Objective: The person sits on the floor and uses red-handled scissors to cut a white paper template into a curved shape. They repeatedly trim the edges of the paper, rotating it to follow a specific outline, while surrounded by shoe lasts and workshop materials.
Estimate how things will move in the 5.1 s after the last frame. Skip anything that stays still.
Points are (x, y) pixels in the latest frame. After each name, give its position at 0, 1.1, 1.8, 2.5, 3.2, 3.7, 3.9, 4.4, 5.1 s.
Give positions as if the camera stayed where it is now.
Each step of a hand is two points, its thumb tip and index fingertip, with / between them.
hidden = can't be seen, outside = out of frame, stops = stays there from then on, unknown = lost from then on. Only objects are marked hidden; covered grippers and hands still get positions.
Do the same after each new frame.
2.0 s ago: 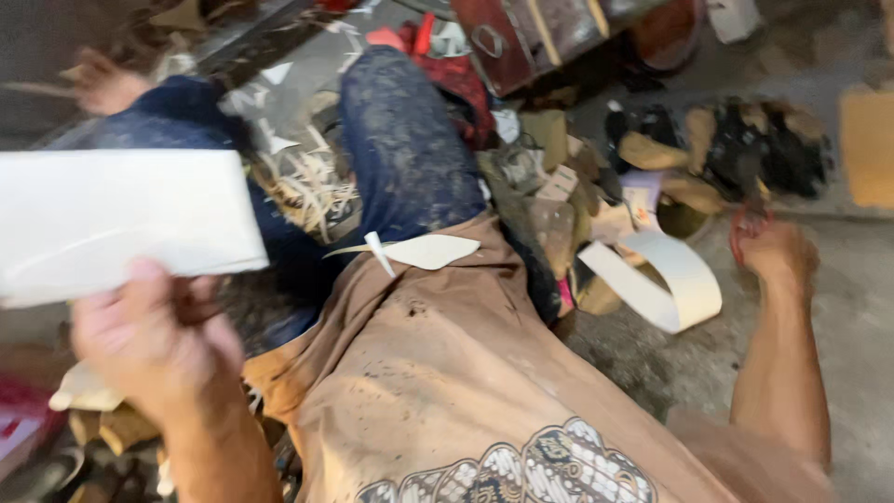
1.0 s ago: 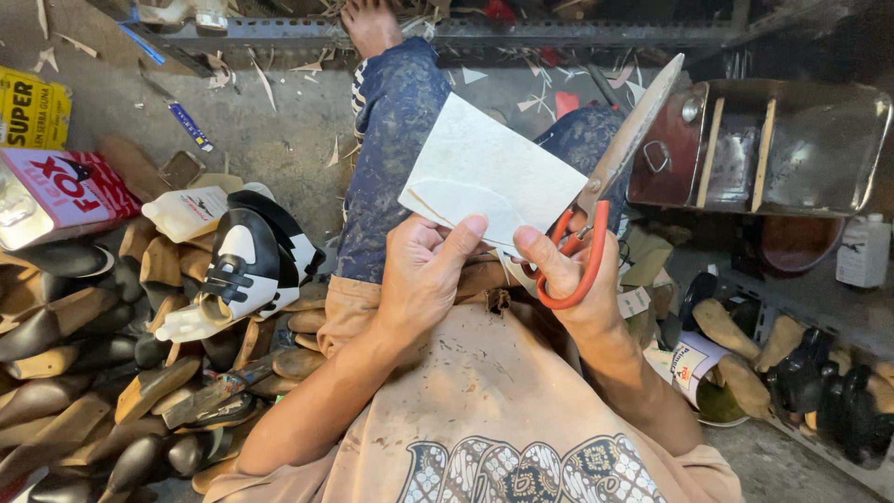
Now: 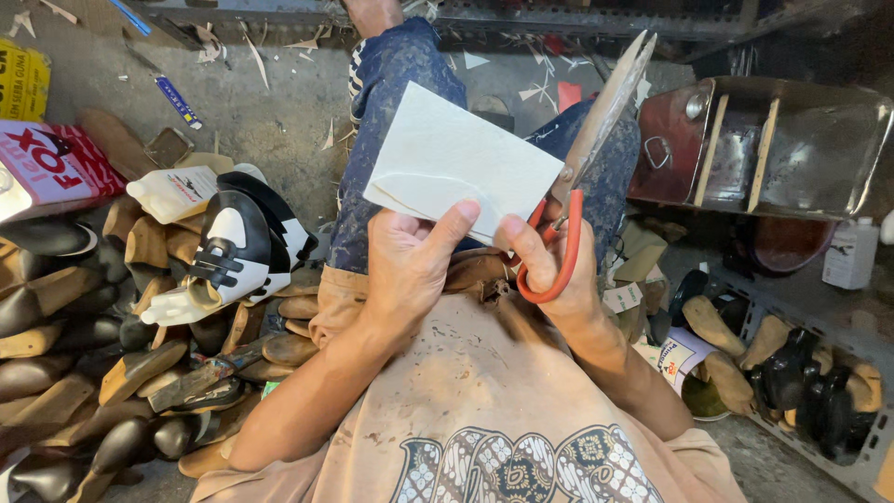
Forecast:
red-handled scissors: (570, 182) (510, 263) (512, 265) (514, 268) (516, 266) (512, 268) (514, 271) (510, 274) (489, 268)
white paper sheet: (465, 163) (430, 125) (452, 139) (472, 153) (485, 175) (484, 186) (487, 193) (486, 205) (476, 208)
leaf-shaped white paper template: (433, 197) (395, 165) (415, 176) (435, 188) (454, 208) (448, 215) (450, 217) (449, 229) (439, 237)
left hand: (476, 201)/(472, 199) (442, 167)/(439, 185) (462, 188)/(458, 164) (473, 207)/(459, 165) (479, 212)/(460, 168) (469, 219)/(459, 168) (463, 225)/(460, 158) (470, 236)/(456, 146) (456, 244)/(435, 154)
right hand: (500, 214)/(507, 216) (509, 306)/(491, 311) (511, 307)/(493, 311) (509, 304)/(497, 314) (512, 306)/(491, 308) (516, 306)/(498, 318) (519, 307)/(498, 316) (510, 312)/(499, 320) (491, 303)/(480, 311)

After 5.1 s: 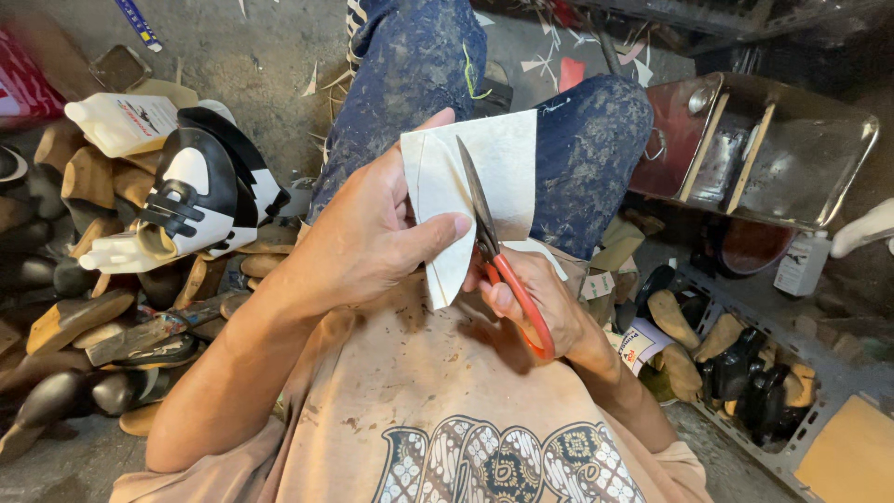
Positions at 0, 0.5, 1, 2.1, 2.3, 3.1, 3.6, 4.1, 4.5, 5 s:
red-handled scissors: (492, 249) (477, 246) (451, 226) (412, 167) (419, 157) (575, 187) (552, 208) (564, 267) (654, 192) outside
white paper sheet: (483, 182) (467, 178) (435, 159) (401, 119) (405, 111) (431, 121) stops
leaf-shaped white paper template: (443, 210) (427, 207) (401, 198) (347, 166) (350, 157) (469, 224) (365, 176) (343, 115) (342, 109) (365, 74)
leaf-shaped white paper piece: (542, 254) (542, 254) (542, 254) hidden hidden hidden hidden (533, 257) (630, 185) outside
leaf-shaped white paper piece: hidden hidden hidden hidden hidden (467, 227) (363, 179) (341, 118) (341, 113) (364, 78)
left hand: (464, 219)/(446, 115) (446, 220)/(433, 121) (419, 210)/(426, 174) (360, 180)/(387, 124) (371, 177)/(371, 153) (442, 242)/(429, 168) (374, 208)/(359, 167) (367, 148)/(346, 126) (351, 137)/(343, 111) (390, 119)/(377, 90)
right hand: (495, 288)/(474, 293) (474, 288)/(466, 290) (445, 260)/(467, 290) (410, 194)/(443, 228) (416, 185)/(446, 218) (511, 204)/(515, 219) (524, 237)/(518, 240) (561, 264)/(572, 243) (619, 195)/(638, 182) outside

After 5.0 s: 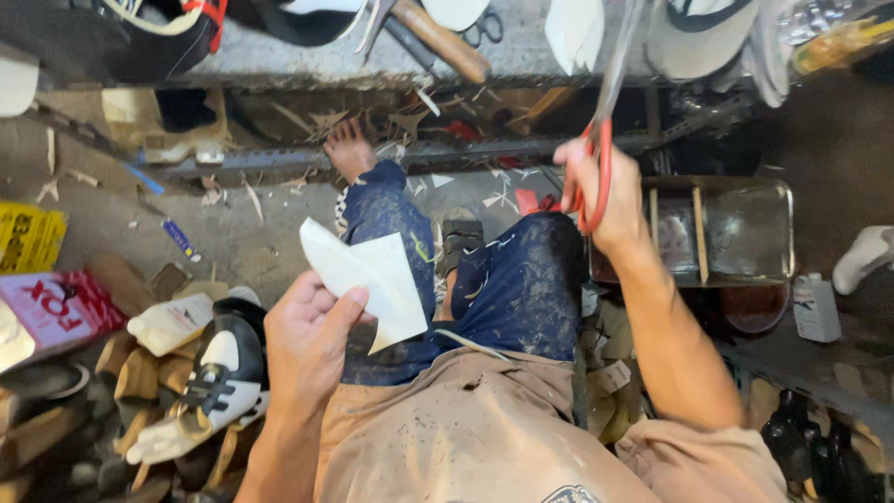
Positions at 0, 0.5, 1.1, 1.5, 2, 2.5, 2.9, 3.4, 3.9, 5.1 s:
red-handled scissors: (598, 140) (476, 357) (470, 362) (473, 362) (476, 356) (484, 357) (485, 355) (487, 353) (491, 349) (659, 344)
leaf-shaped white paper template: (339, 265) (391, 252) (386, 268) (384, 269) (415, 285) (430, 302) (434, 307) (439, 320) (449, 337) (599, 317)
leaf-shaped white paper piece: (339, 268) (396, 249) (391, 266) (388, 267) (418, 283) (431, 301) (434, 306) (438, 320) (447, 339) (553, 343)
left hand: (361, 291)/(350, 272) (401, 277)/(391, 254) (401, 297)/(394, 279) (401, 297)/(394, 279) (427, 311)/(425, 288) (440, 328)/(442, 310) (443, 336)/(445, 296) (448, 343)/(451, 325) (457, 357)/(463, 345) (541, 357)/(541, 369)
right hand: (569, 152)/(558, 160) (473, 391)/(446, 376) (465, 403)/(451, 391) (469, 400)/(475, 410) (471, 393)/(462, 404) (482, 391)/(474, 400) (486, 391)/(476, 397) (484, 388)/(505, 399) (481, 386)/(504, 394) (598, 339)/(612, 335)

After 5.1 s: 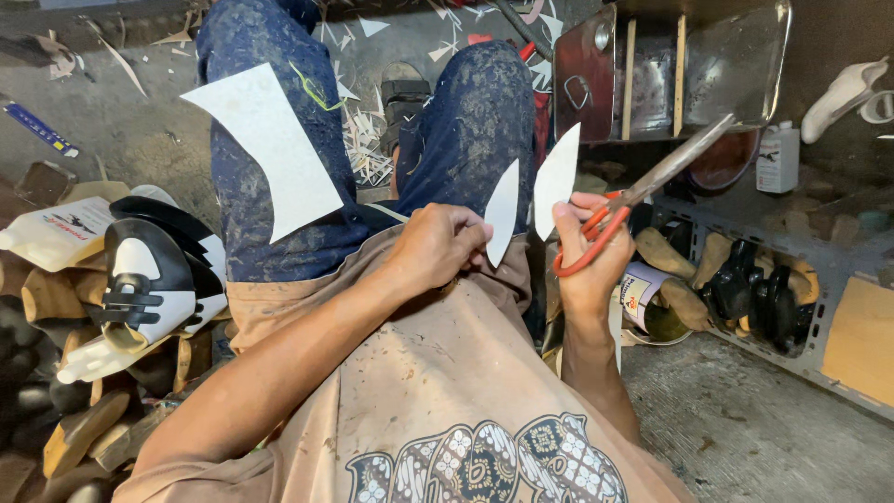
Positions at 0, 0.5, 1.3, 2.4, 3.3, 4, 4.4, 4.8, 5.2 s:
red-handled scissors: (623, 203) (499, 262) (501, 156) (416, 146) (432, 166) (428, 168) (433, 169) (431, 167) (381, 245)
white paper sheet: (270, 147) (270, 147) (294, 158) (333, 201) (330, 199) (323, 195) (325, 193) (314, 201) (212, 153)
leaf-shaped white paper template: (556, 179) (490, 200) (433, 191) (334, 196) (334, 193) (320, 193) (323, 197) (312, 199) (205, 159)
leaf-shaped white paper piece: (501, 212) (448, 260) hidden hidden (486, 188) stops
left hand: (488, 231)/(490, 244) (446, 254)/(445, 255) (282, 171)/(264, 172) (333, 227)/(339, 219) (346, 232)/(344, 202) (332, 219)/(330, 199) (351, 235)/(347, 202) (364, 212)/(362, 208) (282, 168)/(269, 164)
right hand: (555, 204)/(571, 198) (469, 246)/(484, 225) (446, 202)/(462, 191) (369, 185)/(382, 165) (384, 228)/(400, 219) (377, 233)/(388, 210) (385, 228)/(397, 217) (388, 231)/(391, 210) (376, 288)/(354, 273)

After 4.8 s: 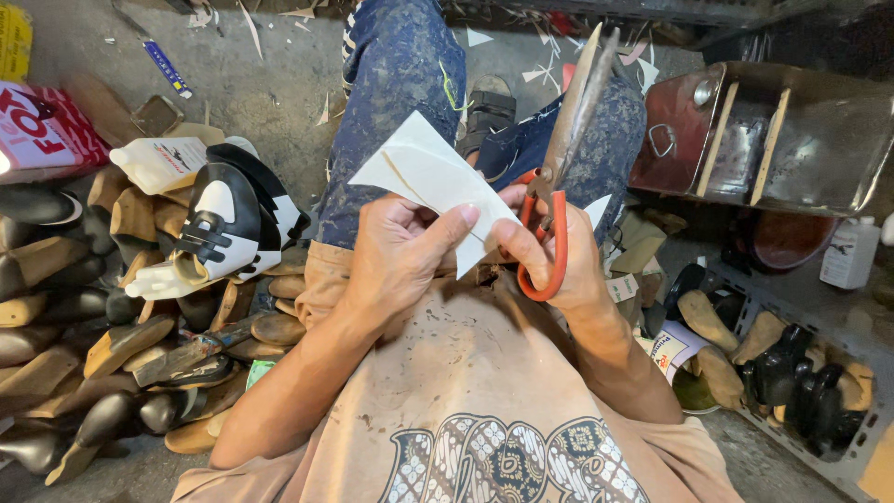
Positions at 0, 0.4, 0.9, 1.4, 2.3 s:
red-handled scissors: (549, 179) (495, 238) (498, 239) (501, 244) (503, 244)
white paper sheet: (433, 184) (381, 121) (391, 131) (394, 134) (404, 145)
leaf-shaped white paper template: (437, 182) (384, 126) (391, 135) (393, 138) (406, 150)
left hand: (488, 205)/(485, 201) (445, 148)/(432, 142) (447, 161)/(446, 156) (448, 169)/(446, 168) (453, 179)/(458, 150)
right hand: (494, 228)/(496, 209) (488, 275)/(457, 258) (491, 280)/(477, 287) (496, 287)/(485, 295) (496, 286)/(493, 294)

